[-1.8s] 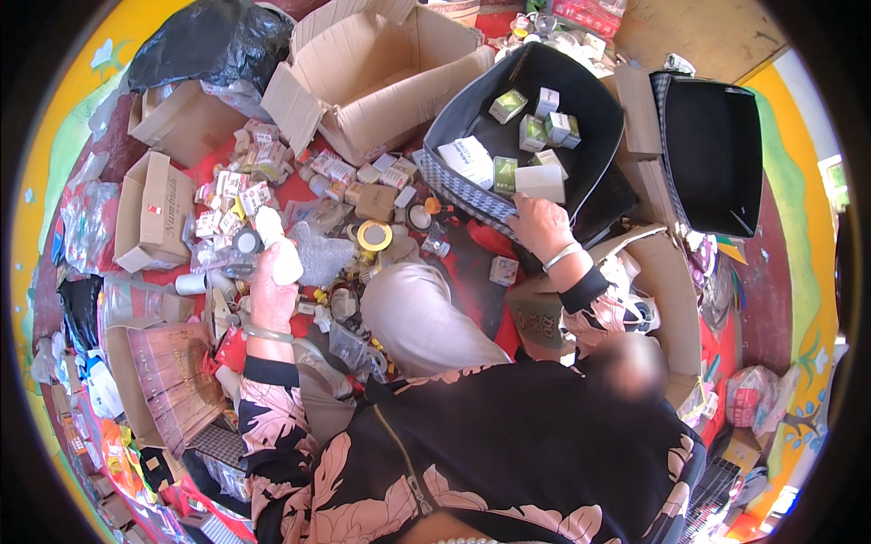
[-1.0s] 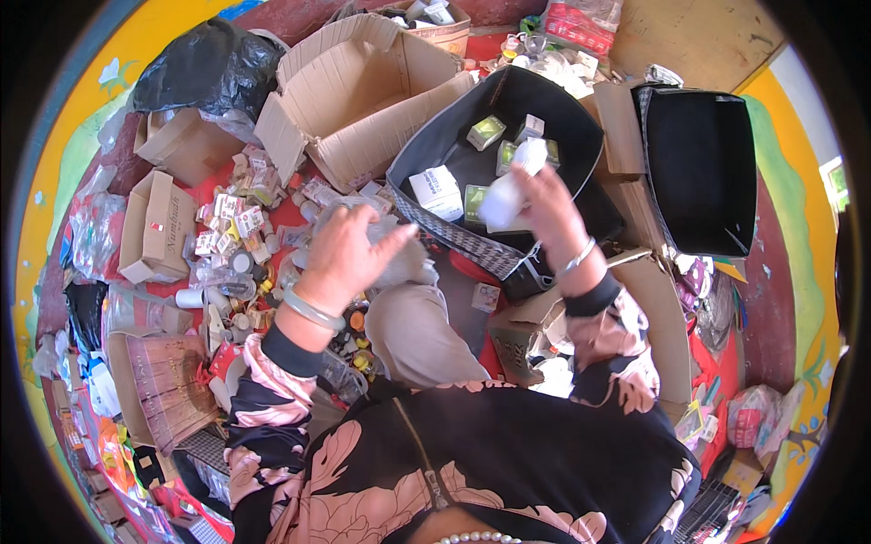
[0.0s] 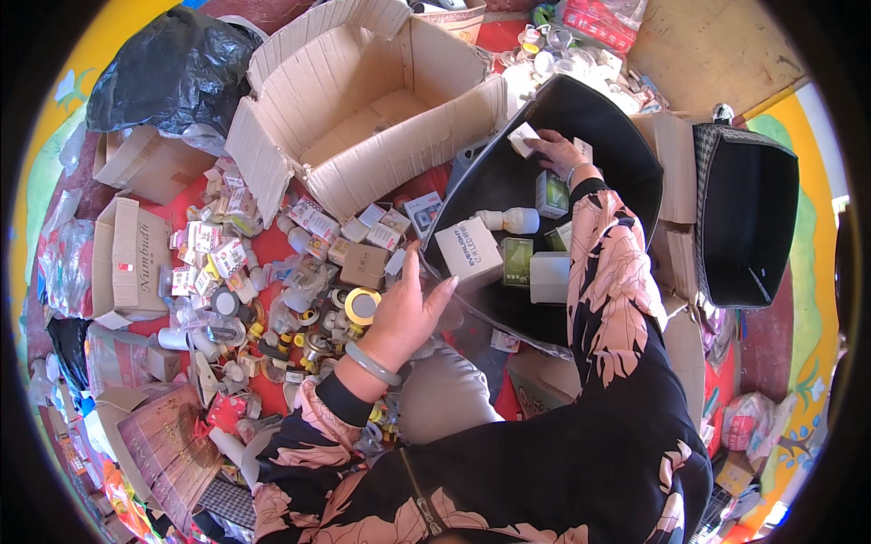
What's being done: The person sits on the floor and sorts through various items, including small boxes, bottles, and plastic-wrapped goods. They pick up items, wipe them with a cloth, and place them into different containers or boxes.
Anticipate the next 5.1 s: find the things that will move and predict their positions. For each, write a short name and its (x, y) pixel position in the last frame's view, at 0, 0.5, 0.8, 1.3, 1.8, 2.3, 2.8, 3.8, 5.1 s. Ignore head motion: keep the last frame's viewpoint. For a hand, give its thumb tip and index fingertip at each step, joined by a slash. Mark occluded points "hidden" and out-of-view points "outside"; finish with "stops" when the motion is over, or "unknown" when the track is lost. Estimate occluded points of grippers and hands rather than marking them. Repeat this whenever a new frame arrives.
small green and white box: (524, 139) (547, 123) (536, 129) (537, 127) stops
small green and white box: (582, 150) (582, 150) (582, 150) (565, 148) (547, 148) (550, 138) (540, 144) stops
small green and white box: (591, 184) (591, 184) (591, 184) (591, 184) (591, 184) (591, 184) (583, 192) (597, 189) (564, 150)
right hand: (527, 141)/(538, 131) (535, 142)/(568, 111) (534, 141)/(546, 119) (547, 112)/(574, 97) (549, 143)/(569, 138) (557, 144)/(573, 116) (573, 181)/(582, 169) (585, 202)/(601, 179) (564, 155)/(581, 157)

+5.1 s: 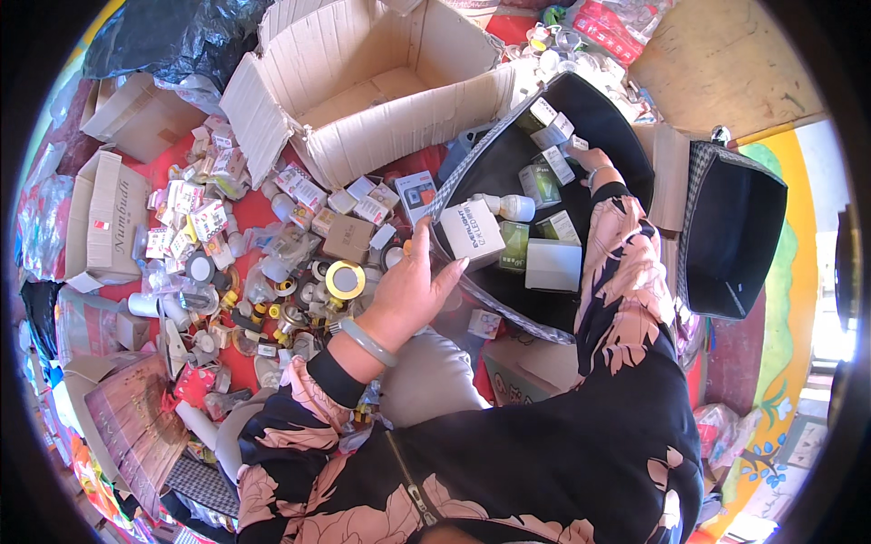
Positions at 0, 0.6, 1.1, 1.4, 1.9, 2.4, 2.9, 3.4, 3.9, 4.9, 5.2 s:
small green and white box: (557, 166) (563, 162) (587, 186) (600, 194) (592, 175) (588, 172) (583, 181) (585, 162) stops
small green and white box: (539, 185) (539, 185) (539, 185) (539, 185) (539, 185) (539, 185) (539, 185) (539, 185) (539, 185) (612, 199) (601, 182)
right hand: (568, 154)/(584, 158) (565, 179)/(573, 167) (605, 182)/(593, 165) (611, 182)/(601, 171) (594, 178)/(608, 162) (579, 163)/(604, 145) (571, 179)/(590, 151) (576, 166)/(596, 142) (578, 170)/(607, 150) (621, 201)/(624, 181) (621, 176)/(622, 162)

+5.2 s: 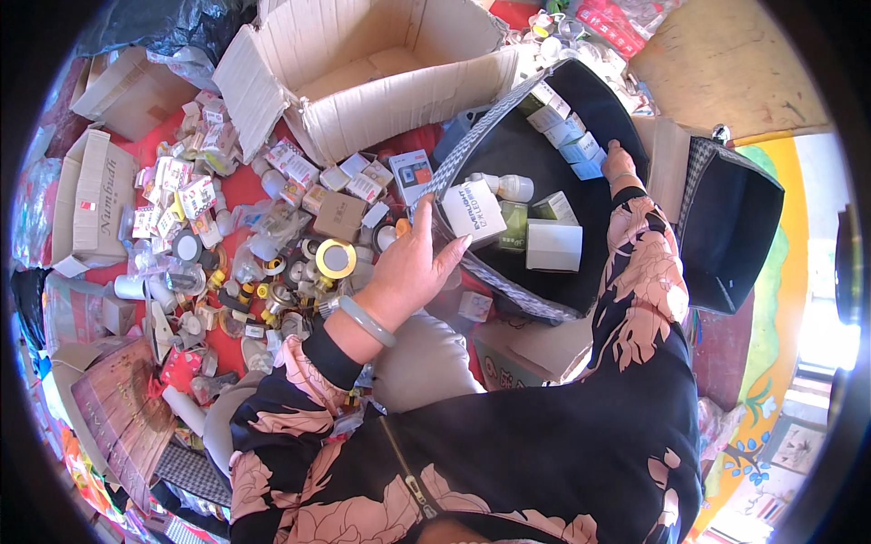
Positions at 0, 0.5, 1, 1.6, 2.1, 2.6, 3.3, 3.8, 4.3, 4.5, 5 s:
white light bulb with socket: (505, 186) (505, 186) (505, 186) (505, 186) (505, 186) (505, 186) (505, 186) (524, 167) (565, 148) (569, 134) (569, 130)
plain white box: (554, 246) (554, 246) (554, 246) (551, 232) (567, 157) (518, 127) (528, 124) stops
small green and white box: (554, 209) (554, 208) (587, 183) stops
right hand: (610, 160)/(611, 146) (551, 206)/(556, 182) (603, 193)/(607, 164) (561, 250)/(550, 194) (576, 157)/(579, 125) (521, 142)/(535, 99) (517, 173)/(516, 154) (518, 164)/(524, 156) (567, 151)/(574, 141) (564, 134)/(579, 114) (574, 134)/(583, 109)

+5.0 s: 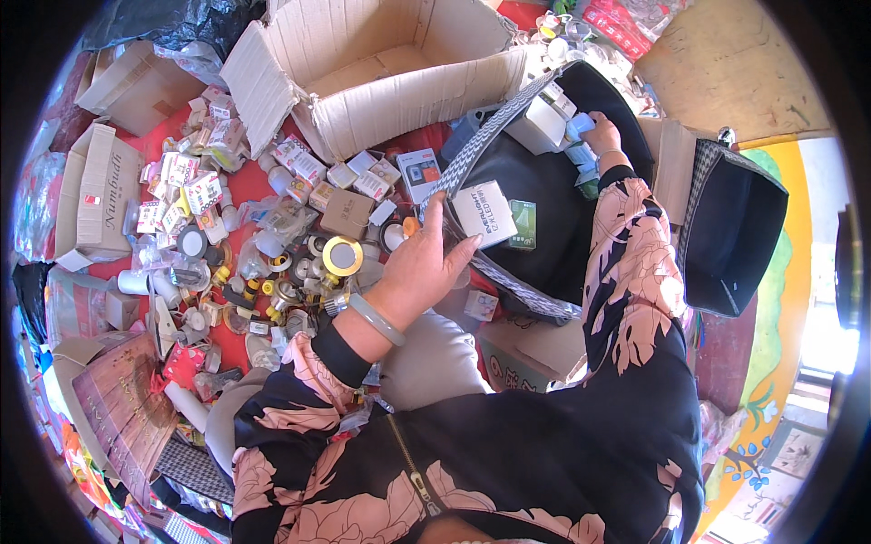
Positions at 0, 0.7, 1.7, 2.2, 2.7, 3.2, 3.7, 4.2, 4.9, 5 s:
white light bulb with socket: (577, 131) (569, 165) (548, 167) (534, 172) (530, 158) stops
white and blue Everlight bulb box: (483, 214) (483, 214) (483, 214) (483, 214) (469, 210) (560, 186) (575, 174) (567, 169) (578, 170) (578, 170)
right hand: (581, 135)/(591, 110) (578, 178)/(585, 166) (546, 160)/(549, 168) (545, 191)/(540, 171) (465, 233)/(468, 183) (588, 175)/(570, 161) (569, 159)/(591, 153) (559, 146)/(578, 147) (512, 215)/(531, 195) (524, 225)/(532, 202)

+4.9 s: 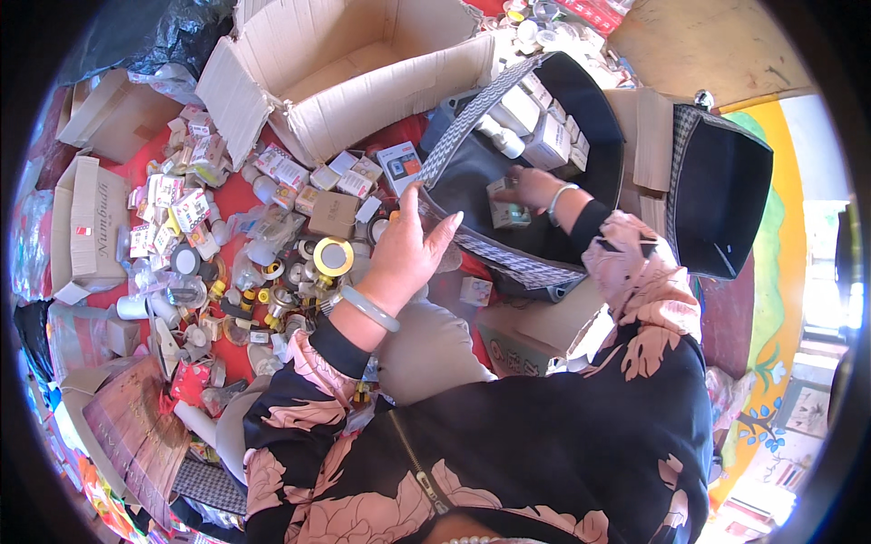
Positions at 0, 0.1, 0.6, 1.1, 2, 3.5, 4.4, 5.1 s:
black fabric bin with houndstooth sides: (524, 169) (524, 168) (520, 172) (518, 169) (545, 161) (533, 40) (542, 140) (541, 165)
grey wiping cloth: (441, 276) (441, 276) (440, 277) (437, 277) (447, 275) (396, 95) (454, 204) (288, 233)
green and white box: (508, 204) (510, 205) (562, 177) (551, 175) stops
left hand: (457, 219)/(419, 184) (456, 219)/(418, 185) (453, 220)/(416, 189) (454, 221)/(419, 189) (472, 215)/(451, 191) outside (481, 155)/(486, 143) (253, 178)/(259, 157)
right hand: (493, 197)/(511, 176) (507, 205)/(512, 182) (569, 167)/(586, 167) (608, 148)/(629, 147) (635, 175)/(635, 174) (700, 58)/(686, 43) (619, 170)/(616, 166) (648, 141)/(652, 108)

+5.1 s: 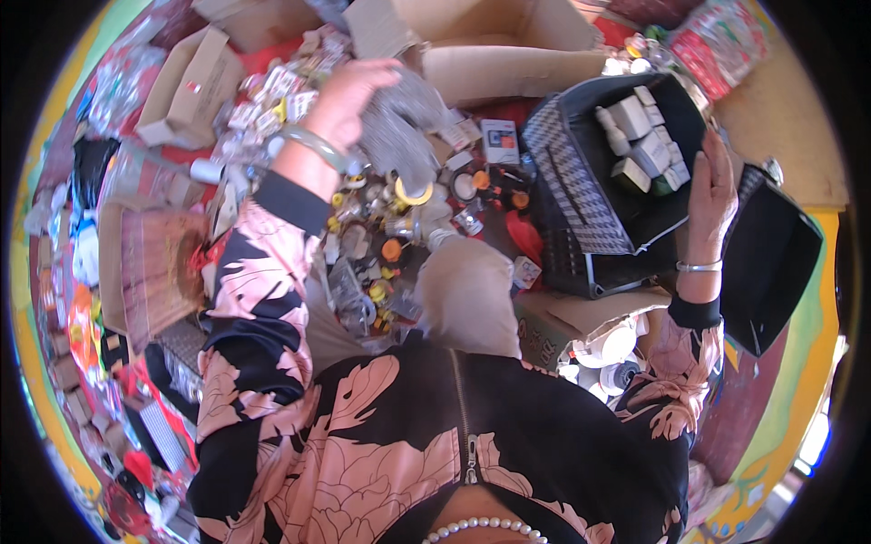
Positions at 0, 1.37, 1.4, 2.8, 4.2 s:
grey wiping cloth: (401, 125) (307, 210) (327, 218) (278, 177) (283, 141)
small white box with colourful print: hidden (455, 134) (455, 134) (290, 91) (250, 144)
left hand: (394, 73)/(401, 65) (301, 208)/(318, 177) (316, 216)/(334, 187) (250, 116)/(294, 118) (280, 142)/(285, 129)
right hand: (703, 157)/(711, 131) (432, 151)/(445, 135) (422, 152)/(434, 136) (341, 93)/(313, 58) (279, 157)/(278, 116)

